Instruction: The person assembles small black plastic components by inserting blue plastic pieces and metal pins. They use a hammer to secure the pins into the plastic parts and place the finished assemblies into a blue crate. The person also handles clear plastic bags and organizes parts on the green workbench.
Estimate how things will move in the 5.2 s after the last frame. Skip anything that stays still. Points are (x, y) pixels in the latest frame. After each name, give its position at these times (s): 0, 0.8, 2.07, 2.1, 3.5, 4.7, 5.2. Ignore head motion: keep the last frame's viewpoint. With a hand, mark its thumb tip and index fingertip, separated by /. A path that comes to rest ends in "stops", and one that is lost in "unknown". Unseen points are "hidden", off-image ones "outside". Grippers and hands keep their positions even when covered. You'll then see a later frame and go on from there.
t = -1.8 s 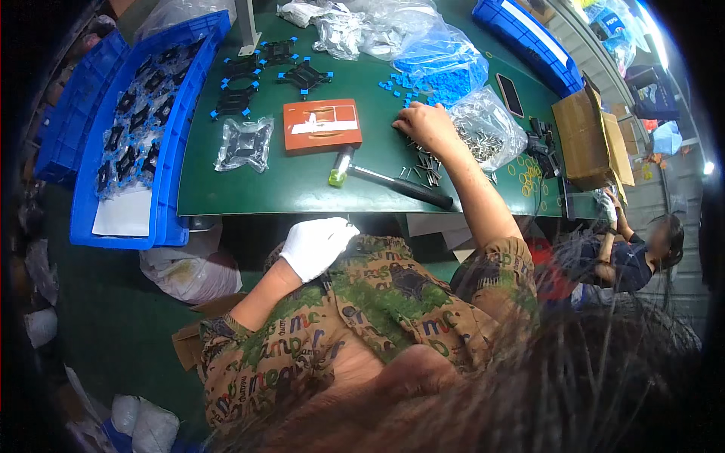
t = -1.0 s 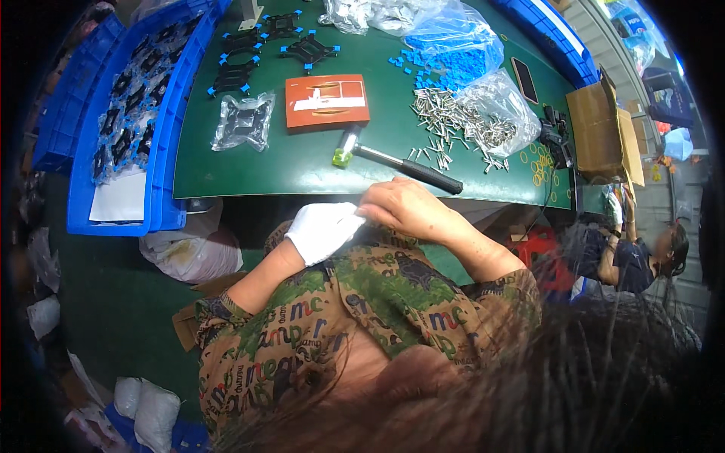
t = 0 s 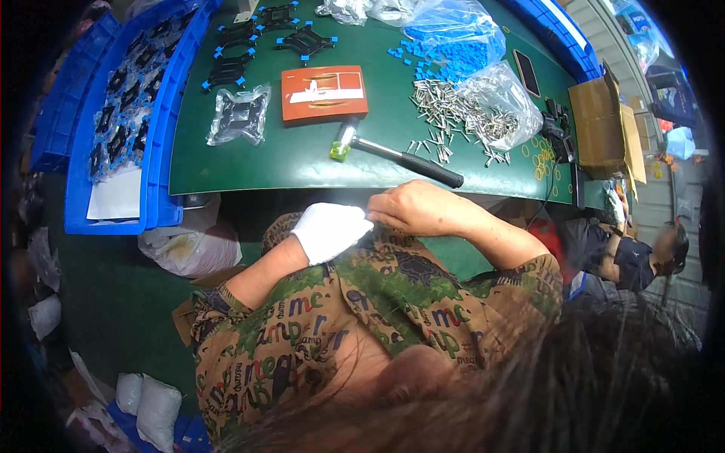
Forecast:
black X-shaped bracket: hidden (316, 208) (363, 208) (362, 208) (353, 229) (338, 219) (337, 219)
small blue plastic clip: (355, 212) (329, 231) (351, 234) (351, 234) (334, 255) (329, 240) (328, 239)
left hand: (365, 231)/(354, 232) (312, 215)/(336, 180) (353, 197)/(357, 180) (353, 198)/(357, 180) (348, 218)/(356, 218) (349, 200)/(342, 198) (350, 202)/(343, 198)
right hand: (373, 219)/(384, 216) (424, 146)/(422, 137) (375, 200)/(374, 194) (374, 200)/(373, 193) (366, 200)/(358, 190) (403, 70)/(404, 63) (406, 78)/(400, 71)

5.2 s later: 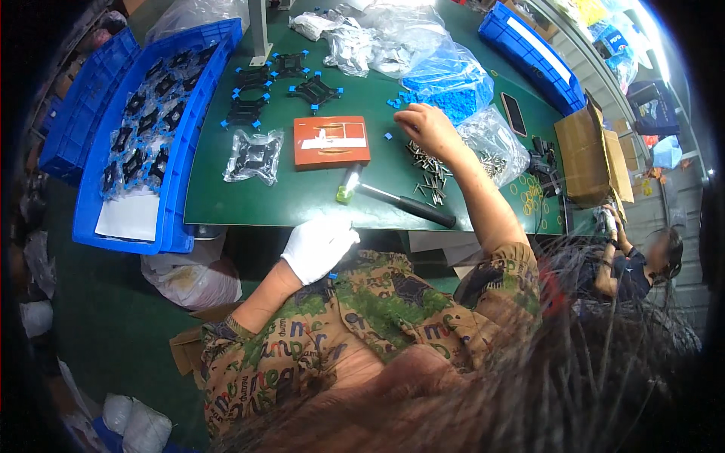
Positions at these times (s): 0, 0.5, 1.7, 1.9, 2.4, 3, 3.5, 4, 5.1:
black X-shaped bracket: (341, 257) (341, 257) (363, 272) (364, 273) (361, 279) (338, 236) (360, 238) (364, 245) (374, 263)
small blue plastic clip: (332, 275) (333, 274) hidden hidden hidden (344, 266) (363, 271) (356, 267) (356, 288)
small blue plastic clip: (389, 136) (386, 134) (369, 247) (367, 250) (366, 241) (365, 228) (386, 233) hidden (393, 272)
small metal pin: hidden hidden hidden hidden hidden hidden (414, 185) (364, 228) (363, 236)
left hand: (353, 241)/(346, 238) (352, 239)/(347, 238) (361, 264)/(357, 263) (361, 265)/(359, 265) (360, 269)/(353, 269) (321, 236)/(336, 225) (348, 231)/(355, 222) (358, 238)/(356, 227) (359, 258)/(371, 249)
right hand: (402, 128)/(397, 121) (385, 139)/(392, 136) (376, 252)/(378, 247) (376, 258)/(378, 251) (369, 263)/(378, 263) (423, 188)/(422, 180) (422, 188)/(423, 180) (375, 238)/(377, 234) (372, 233)/(362, 226)

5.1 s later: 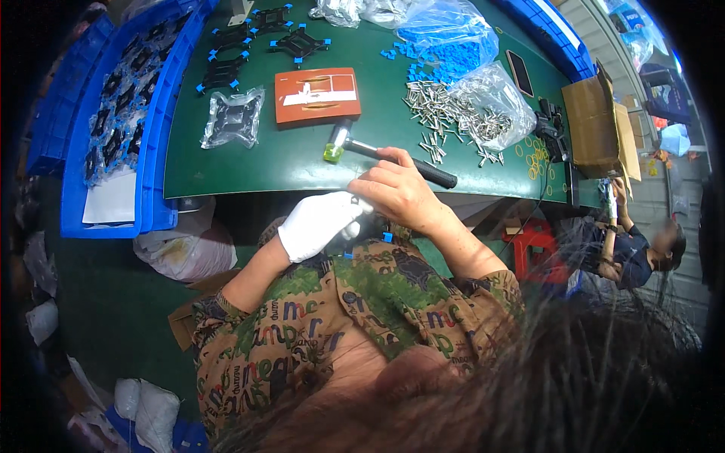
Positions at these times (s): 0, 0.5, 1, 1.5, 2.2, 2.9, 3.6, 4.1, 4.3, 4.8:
small blue plastic clip: (348, 255) (330, 253) (328, 256) (330, 243) (330, 247) hidden hidden hidden hidden hidden
small blue plastic clip: (387, 237) (374, 245) (376, 249) (373, 231) (372, 236) (371, 236) (376, 241) stops
small blue plastic clip: hidden hidden hidden hidden hidden hidden hidden (385, 95) (384, 95) (374, 170)
left hand: (351, 221)/(364, 211) (353, 216)/(354, 223) (352, 219)/(352, 227) (355, 205)/(351, 213) (354, 207)/(352, 213) (355, 208)/(352, 217) (362, 216)/(354, 219) (361, 217)/(356, 218) (359, 218)/(354, 218) (363, 223)/(355, 222)
right hand: (364, 195)/(353, 187) (363, 199)/(357, 194) (361, 201)/(360, 198) (418, 111)/(417, 101) (397, 66)/(400, 64) (387, 72)/(397, 70) (377, 98)/(385, 93) (387, 96)/(391, 90) (382, 100)/(387, 94) (380, 176)/(386, 173)

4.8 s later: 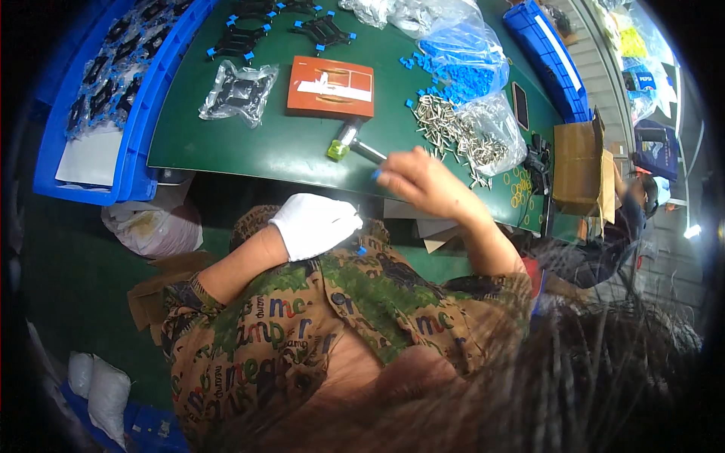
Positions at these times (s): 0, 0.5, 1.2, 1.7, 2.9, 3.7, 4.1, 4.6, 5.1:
small blue plastic clip: (376, 174) (365, 215) (372, 215) (366, 222) (385, 205) (375, 213) (375, 215) (369, 221) (369, 221)
right hand: (383, 182)/(386, 179) (374, 221)/(374, 217) (378, 224)/(381, 217) (372, 232)/(379, 225) (391, 212)/(394, 210) (381, 220)/(383, 214) (383, 221)/(384, 217) (376, 227)/(378, 223) (376, 227)/(378, 223)

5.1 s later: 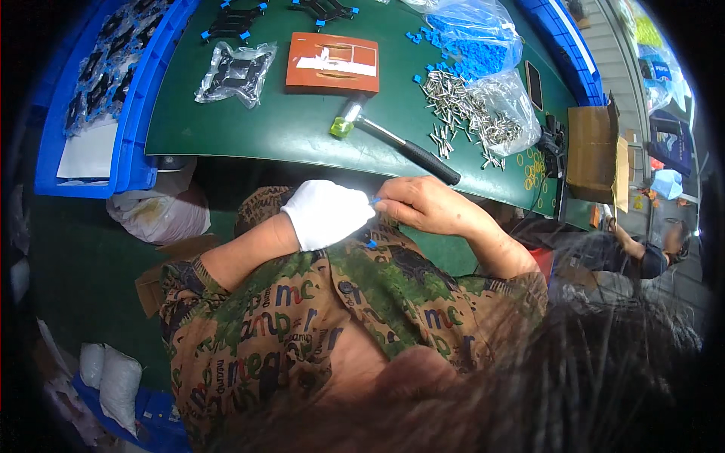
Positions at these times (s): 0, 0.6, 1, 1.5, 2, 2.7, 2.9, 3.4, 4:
black X-shaped bracket: (359, 233) (359, 237) (312, 127) (316, 59) (319, 52) (350, 53) (353, 53) (358, 52) (339, 46)
mallet with yellow tip and black handle: (397, 142) (397, 142) (397, 142) (397, 142) (397, 142) (401, 140) (451, 121) (445, 57) (471, 80)
small blue plastic clip: (372, 245) (371, 249) (312, 157) (321, 91) (325, 83) hidden hidden hidden hidden
small blue plastic clip: (375, 202) (369, 209) (290, 107) (288, 42) (290, 34) hidden hidden hidden hidden
left hand: (363, 215)/(354, 211) (366, 223)/(353, 223) (302, 129)/(314, 111) (298, 56)/(311, 42) (305, 47)/(316, 35) (339, 52)/(346, 47) (343, 51)/(348, 50) (350, 54)/(351, 52) (336, 51)/(340, 21)
right hand: (382, 209)/(385, 204) (374, 215)/(384, 220) (395, 149)/(404, 132) (390, 144)/(397, 129) (389, 146)/(395, 131) (397, 143)/(403, 131) (433, 134)/(433, 123) (445, 77)/(447, 48) (461, 97)/(469, 72)

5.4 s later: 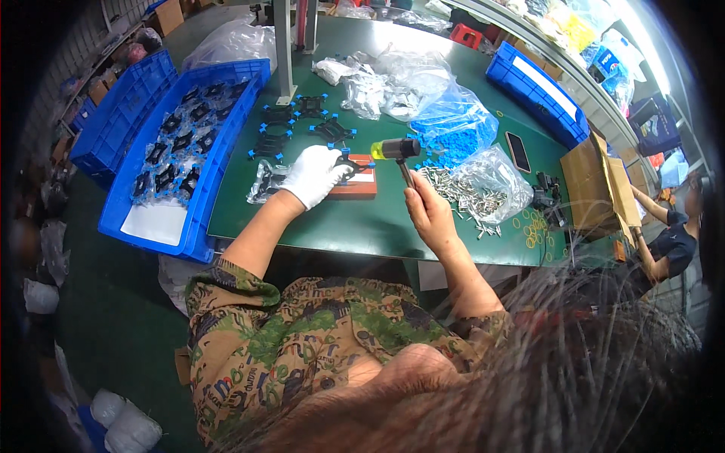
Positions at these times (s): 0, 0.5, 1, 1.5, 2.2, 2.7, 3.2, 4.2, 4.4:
black X-shaped bracket: (348, 166) (350, 172) (294, 181) (291, 217) (300, 230) (293, 218) (295, 203) (222, 164) (249, 138)
mallet with yellow tip and black handle: (408, 178) (402, 165) (386, 238) (368, 214) stops
small clear plastic bag: hidden hidden hidden hidden (429, 116) (330, 178) (320, 181) (274, 137) (271, 146)
left hand: (347, 168)/(336, 165) (347, 172)/(338, 165) (291, 180)/(288, 167) (286, 218)/(284, 207) (294, 233)/(294, 223) (289, 199)/(293, 172) (288, 194)/(293, 192) (204, 154)/(214, 154) (236, 126)/(240, 134)
right hand: (406, 193)/(408, 173) (404, 175)/(405, 155) (387, 244)/(386, 232) (417, 136)/(416, 134) (429, 102)/(434, 104) (334, 164)/(331, 179) (319, 168)/(317, 168) (287, 119)/(287, 122) (282, 134)/(284, 128)

